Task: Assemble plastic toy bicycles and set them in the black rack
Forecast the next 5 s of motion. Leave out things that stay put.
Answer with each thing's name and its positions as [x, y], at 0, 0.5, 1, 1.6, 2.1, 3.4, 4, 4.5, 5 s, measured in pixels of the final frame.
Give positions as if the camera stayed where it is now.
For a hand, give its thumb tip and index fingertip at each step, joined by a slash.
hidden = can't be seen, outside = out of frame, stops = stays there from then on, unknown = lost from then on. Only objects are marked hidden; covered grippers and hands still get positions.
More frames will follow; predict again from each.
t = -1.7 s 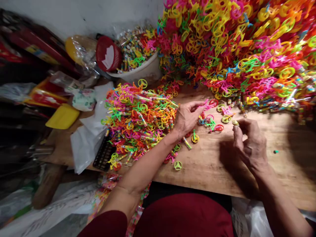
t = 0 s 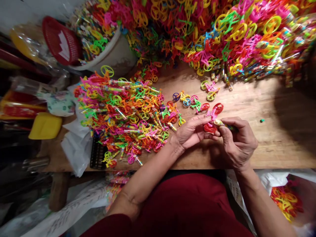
pink toy bicycle with red wheels: [213, 118] [219, 123] [218, 123] [184, 120] hidden hidden hidden hidden hidden
green toy bicycle with red and pink wheels: [198, 105] [198, 105] [198, 105] [198, 105] [198, 108] [201, 111] [209, 125] [210, 129] [207, 132]
small candy tube: [221, 124] [224, 127] [224, 128] [195, 124] hidden hidden hidden hidden hidden
small candy tube: hidden hidden hidden hidden hidden [214, 105] [216, 123] [215, 127] [212, 131]
left hand: [215, 120]/[216, 121] [220, 124]/[219, 124] [217, 124]/[218, 124] [190, 115]/[184, 122] [192, 104]/[194, 102] [203, 108]/[204, 109] [208, 122]/[210, 121] [212, 125]/[212, 128] [213, 127]/[205, 130]
right hand: [221, 127]/[222, 121] [224, 130]/[225, 126] [220, 131]/[223, 126] [208, 137]/[208, 122] [222, 133]/[217, 129] [218, 111]/[213, 106] [216, 125]/[211, 122] [217, 126]/[211, 129] [214, 132]/[209, 132]

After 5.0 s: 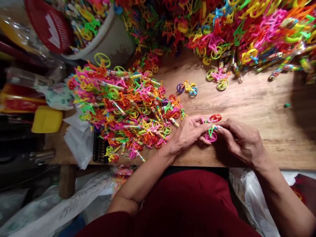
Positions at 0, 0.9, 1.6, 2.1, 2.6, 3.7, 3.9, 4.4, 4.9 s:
yellow toy bicycle with blue wheels: [188, 88] [188, 88] [189, 84] [201, 90] [216, 107] [221, 118] [220, 120] [222, 126] [222, 134]
small candy tube: hidden hidden [279, 73] [267, 81] [224, 108] [227, 121] [225, 123] [229, 129] [227, 137]
left hand: [220, 124]/[210, 126] [178, 82]/[183, 80] [188, 92]/[183, 85] [204, 94]/[200, 91] [216, 108]/[215, 111] [220, 121]/[222, 124] [221, 123]/[221, 125] [227, 130]/[222, 130] [224, 139]/[223, 139]
right hand: [220, 129]/[214, 129] [227, 127]/[220, 121] [288, 76]/[284, 77] [254, 83]/[258, 82] [227, 112]/[226, 107] [227, 130]/[230, 124] [227, 130]/[229, 124] [239, 139]/[226, 132] [238, 147]/[225, 142]

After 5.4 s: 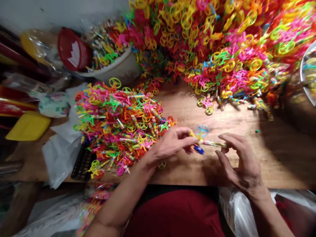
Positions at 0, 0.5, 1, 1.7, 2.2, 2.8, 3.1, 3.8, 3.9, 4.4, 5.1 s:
yellow toy bicycle with blue wheels: [198, 140] [188, 122] [181, 112] stops
pink toy bicycle with yellow wheels: [207, 104] [210, 106] [202, 111] [201, 112] [206, 123] [211, 132] [211, 136] [169, 117] [169, 108] hidden hidden
small candy tube: hidden hidden [261, 94] [252, 106] [212, 125] [217, 133] [217, 137] hidden hidden hidden hidden
left hand: [202, 143]/[194, 146] [205, 104]/[209, 102] [200, 109]/[200, 109] [209, 112]/[204, 114] [207, 121]/[208, 122] [214, 130]/[213, 130] [216, 134]/[213, 134] [178, 121]/[175, 112] [176, 110]/[176, 101] [212, 96]/[207, 93] [216, 118]/[215, 113]
right hand: [224, 151]/[224, 136] [238, 135]/[232, 131] [252, 105]/[252, 105] [250, 113]/[252, 111] [213, 128]/[212, 126] [217, 135]/[218, 133] [218, 141]/[217, 139] [211, 139]/[209, 134] [215, 136]/[211, 136] [251, 123]/[247, 120] [234, 119]/[228, 118]

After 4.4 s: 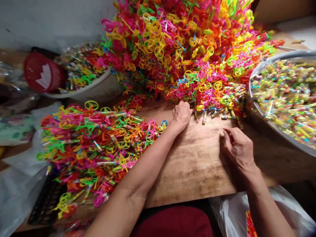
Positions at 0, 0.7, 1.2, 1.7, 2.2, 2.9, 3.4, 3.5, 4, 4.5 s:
pink toy bicycle with yellow and red wheels: hidden hidden [199, 108] [191, 130] [192, 139] [198, 150] [199, 152] [200, 153] [198, 159] [191, 158]
small candy tube: hidden hidden [225, 129] [215, 135] [203, 140] [202, 147] [204, 150] [206, 151] [202, 156] [202, 159]
left hand: [191, 110]/[187, 108] [196, 131]/[195, 126] [203, 111]/[198, 111] [190, 134]/[186, 132] [197, 135]/[194, 137] [202, 149]/[203, 150] [202, 151]/[204, 152] [202, 151]/[205, 153] [207, 155]/[200, 156] [193, 148]/[189, 155]
right hand: [224, 133]/[221, 131] [212, 129]/[207, 129] [222, 133]/[222, 128] [210, 137]/[211, 129] [205, 146]/[201, 139] [204, 149]/[201, 145] [206, 152]/[204, 148] [207, 153]/[204, 149] [204, 161]/[201, 159] [200, 161]/[196, 157]

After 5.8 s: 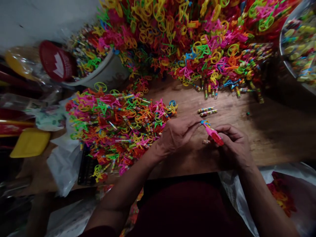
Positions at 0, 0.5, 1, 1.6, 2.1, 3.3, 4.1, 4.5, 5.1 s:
pink toy bicycle with yellow and red wheels: [211, 133] [160, 117] hidden hidden hidden hidden hidden hidden hidden
yellow toy bicycle with red and pink wheels: hidden hidden hidden hidden [207, 90] [204, 123] stops
small candy tube: [193, 126] [173, 118] hidden hidden hidden hidden hidden hidden hidden
small candy tube: [206, 142] [207, 141] [208, 140] [232, 128] [233, 129] hidden hidden [228, 132] [203, 122]
left hand: [201, 125]/[206, 124] [152, 109]/[153, 107] unknown
right hand: [215, 133]/[213, 130] [207, 131]/[203, 127] [210, 142]/[210, 138] [230, 132]/[232, 128] [231, 129]/[231, 125] [212, 129]/[210, 117] unknown

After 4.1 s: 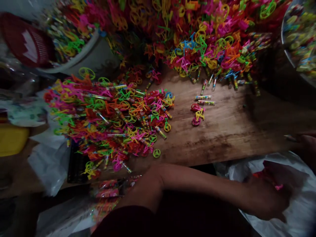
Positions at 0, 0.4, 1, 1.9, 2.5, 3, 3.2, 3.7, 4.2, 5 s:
yellow toy bicycle with red and pink wheels: [198, 115] [198, 115] [199, 116] [200, 119] [203, 120] [205, 122] [190, 124] hidden hidden hidden
small candy tube: hidden [226, 124] [200, 115] [205, 115] [209, 119] [210, 122] [197, 123] hidden hidden hidden
small candy tube: [203, 97] [203, 97] [203, 97] [203, 97] [203, 97] [203, 97] [203, 97] [198, 99] [202, 88] [216, 106]
small candy tube: [206, 103] [206, 103] [206, 103] [206, 103] [206, 103] [206, 103] [206, 103] [207, 93] [208, 85] [222, 109]
left hand: [289, 217]/[279, 206] [209, 119]/[200, 112] unknown

